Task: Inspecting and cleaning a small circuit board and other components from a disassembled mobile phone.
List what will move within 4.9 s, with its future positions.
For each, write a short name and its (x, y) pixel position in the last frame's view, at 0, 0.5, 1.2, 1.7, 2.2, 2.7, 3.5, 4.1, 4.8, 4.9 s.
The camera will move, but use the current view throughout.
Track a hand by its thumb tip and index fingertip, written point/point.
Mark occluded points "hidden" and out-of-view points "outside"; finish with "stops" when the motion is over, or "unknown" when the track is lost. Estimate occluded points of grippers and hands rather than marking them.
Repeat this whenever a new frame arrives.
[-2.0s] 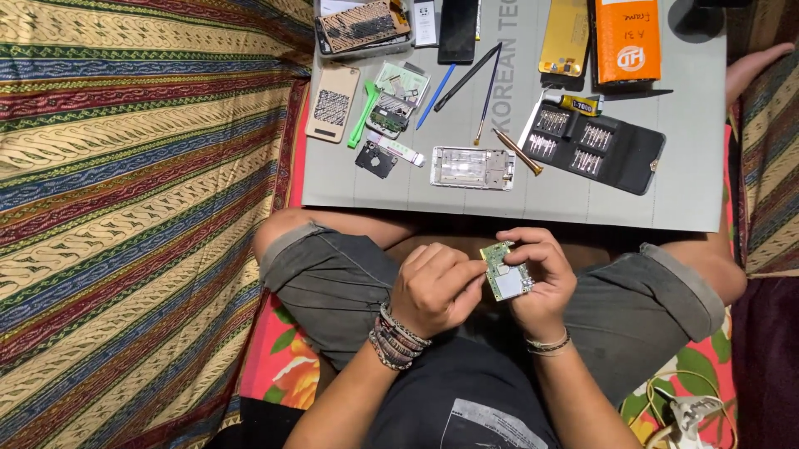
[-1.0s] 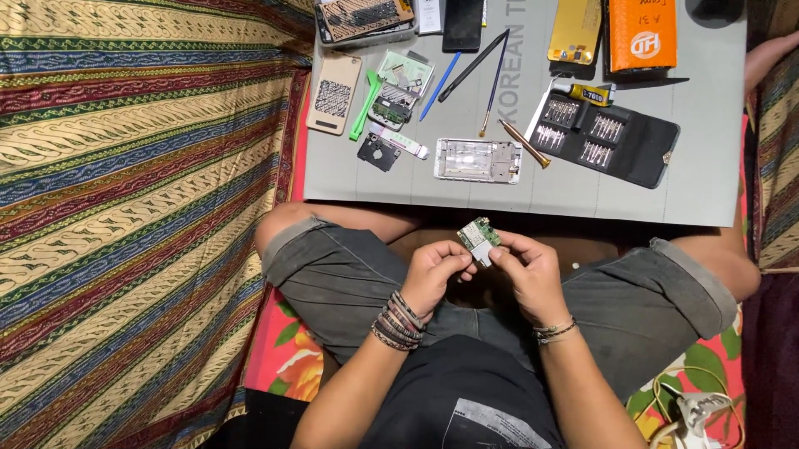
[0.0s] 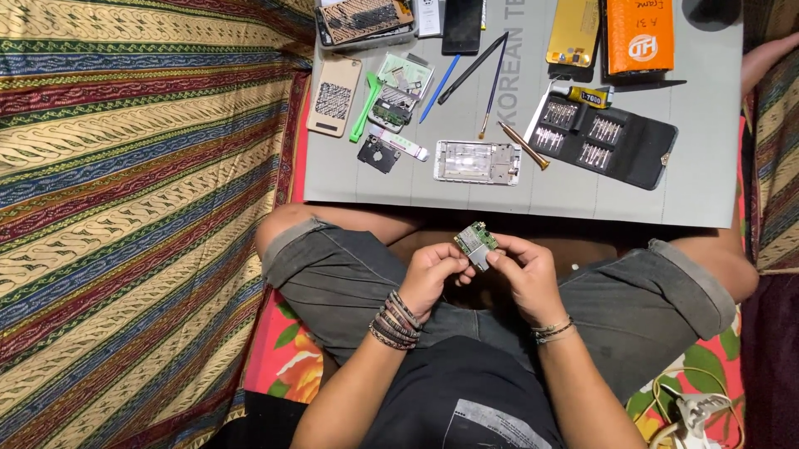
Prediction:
small green circuit board: (477, 244) (502, 271) (507, 294) (508, 295) (508, 293) (506, 295) (498, 256) (485, 239) stops
left hand: (465, 261)/(467, 265) (476, 269)/(480, 262) (477, 275)/(483, 280) (476, 276)/(486, 278) (476, 280)/(486, 282) (483, 286)/(486, 285) (477, 260)/(479, 259) (478, 256)/(470, 252) (468, 249)/(470, 247) (467, 249)/(469, 247)
right hand: (485, 256)/(484, 238) (494, 267)/(490, 259) (489, 289)/(501, 277) (491, 286)/(501, 279) (491, 284)/(502, 277) (492, 282)/(501, 278) (489, 266)/(488, 257) (483, 253)/(484, 247) stops

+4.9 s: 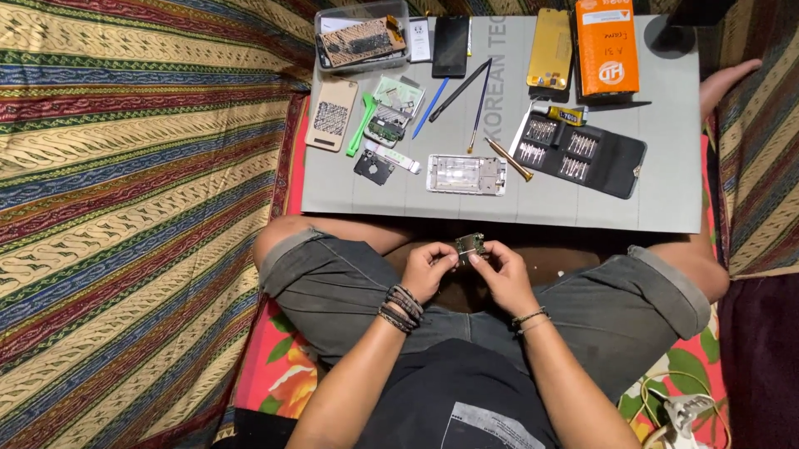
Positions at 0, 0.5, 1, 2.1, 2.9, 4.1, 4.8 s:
small green circuit board: (471, 247) (478, 240) (471, 246) (475, 231) (493, 228) (516, 309) (514, 310)
left hand: (455, 258)/(457, 257) (452, 255)/(456, 251) (454, 255)/(456, 252) (455, 246)/(458, 240) (468, 239)/(474, 233) (483, 290)/(493, 280) (486, 293)/(490, 284)
right hand: (468, 258)/(470, 253) (478, 252)/(476, 251) (471, 256)/(471, 252) (476, 239)/(475, 236) (485, 238)/(491, 229) (499, 305)/(513, 288) (496, 303)/(511, 288)

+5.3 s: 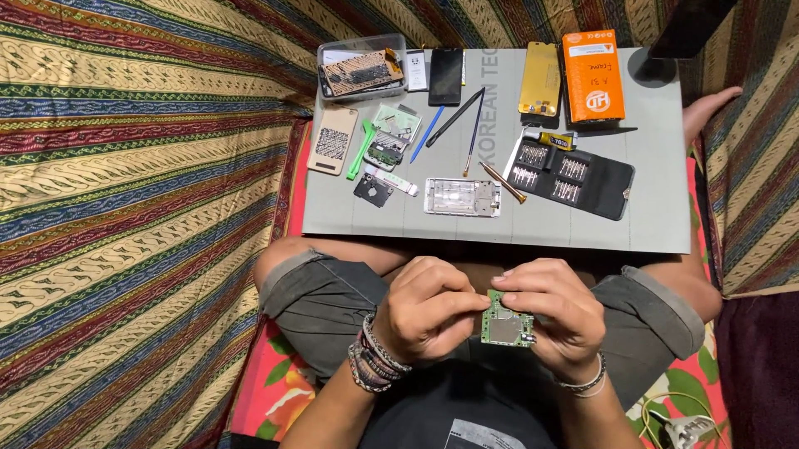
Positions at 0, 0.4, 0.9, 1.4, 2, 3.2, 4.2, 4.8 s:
small green circuit board: (507, 321) (508, 323) (509, 316) (507, 328) (503, 331) (497, 340) (494, 342) (486, 307)
left hand: (477, 307)/(483, 301) (478, 310)/(482, 306) (483, 308)/(483, 300) (481, 309)/(480, 303) (476, 318)/(477, 309) (468, 327)/(470, 321) (467, 322)/(473, 314) (456, 299)/(464, 299)
right hand: (491, 318)/(504, 301) (496, 315)/(503, 303) (508, 315)/(503, 302) (492, 321)/(501, 310) (490, 325)/(497, 312) (484, 336)/(491, 321) (481, 337)/(487, 322) (512, 314)/(487, 264)

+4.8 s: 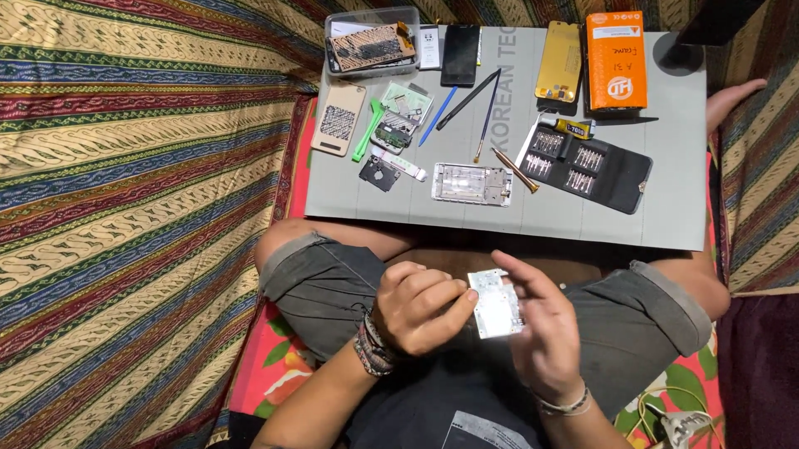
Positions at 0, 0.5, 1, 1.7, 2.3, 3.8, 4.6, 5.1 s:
small green circuit board: (496, 303) (504, 285) (471, 261) (427, 215) (459, 243) (470, 261) (437, 272) (440, 315)
thin black flex cable: hidden hidden hidden hidden (500, 315) hidden (460, 295) (472, 297)
left hand: (466, 294)/(475, 294) (474, 294)/(479, 285) (452, 259)/(450, 249) (409, 227)/(405, 230) (451, 263)/(445, 240) (469, 281)/(458, 251) (444, 286)/(438, 263) (450, 320)/(438, 308)
right hand: (522, 311)/(498, 258) (494, 295)/(515, 246) (464, 277)/(468, 232) (449, 282)/(453, 275) (480, 286)/(482, 267) (483, 287)/(485, 276) (469, 309)/(464, 305) (495, 293)/(486, 288)

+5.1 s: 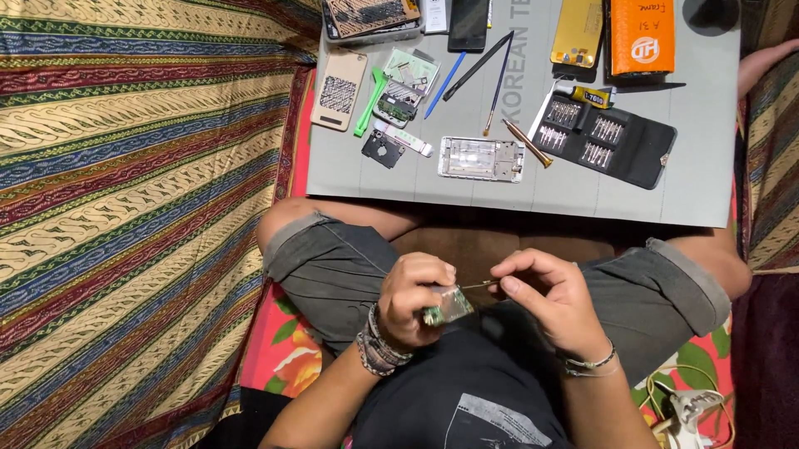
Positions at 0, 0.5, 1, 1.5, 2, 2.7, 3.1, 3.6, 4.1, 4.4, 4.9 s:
small green circuit board: (446, 306) (450, 322) (453, 316) (434, 300) (438, 258) (438, 256) (438, 251) (465, 259) (467, 260) (466, 262) (455, 279)
thin black flex cable: (478, 286) (479, 294) (478, 296) (477, 291) (478, 281) (493, 278) (512, 278) (506, 272) (500, 266) (507, 268) (497, 286)
left hand: (456, 311)/(443, 298) (442, 319)/(448, 316) (443, 311)/(448, 307) (450, 297)/(428, 294) (452, 262)/(436, 255) (462, 269)/(444, 250) (436, 252)/(443, 245) (465, 260)/(464, 252) (469, 263)/(467, 250) (472, 267)/(467, 251) (478, 288)/(461, 282)
right hand: (503, 281)/(493, 276) (506, 286)/(495, 278) (498, 297)/(485, 291) (499, 304)/(487, 290) (502, 292)/(493, 281) (508, 292)/(499, 274) (498, 283)/(500, 279) (504, 267)/(493, 260) (501, 271)/(496, 260) (499, 269)/(501, 253) (488, 286)/(490, 267)

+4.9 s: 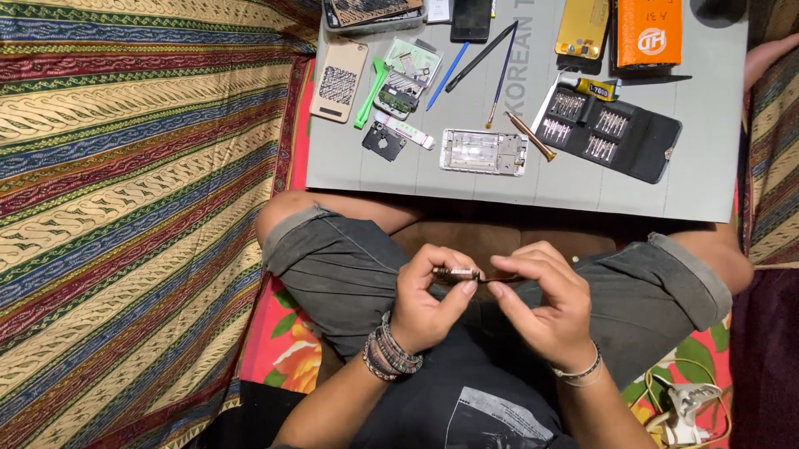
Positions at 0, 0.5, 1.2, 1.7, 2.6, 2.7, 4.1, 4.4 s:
small green circuit board: (457, 273) (465, 279) (476, 264) (471, 265) (465, 261) (465, 261) (472, 255) (473, 258)
thin black flex cable: (499, 281) (511, 282) (525, 284) (525, 284) (515, 282) (515, 282) (521, 278) (521, 278)
left hand: (480, 282)/(463, 276) (476, 295)/(468, 271) (485, 279)/(480, 245) (488, 285)/(477, 243) (477, 280)/(467, 243) (476, 278)/(466, 241) (481, 277)/(469, 233) (483, 279)/(471, 234)
right hand: (490, 280)/(492, 261) (500, 299)/(499, 289) (500, 286)/(505, 293) (497, 284)/(505, 292) (491, 281)/(497, 289) (490, 280)/(496, 287) stops

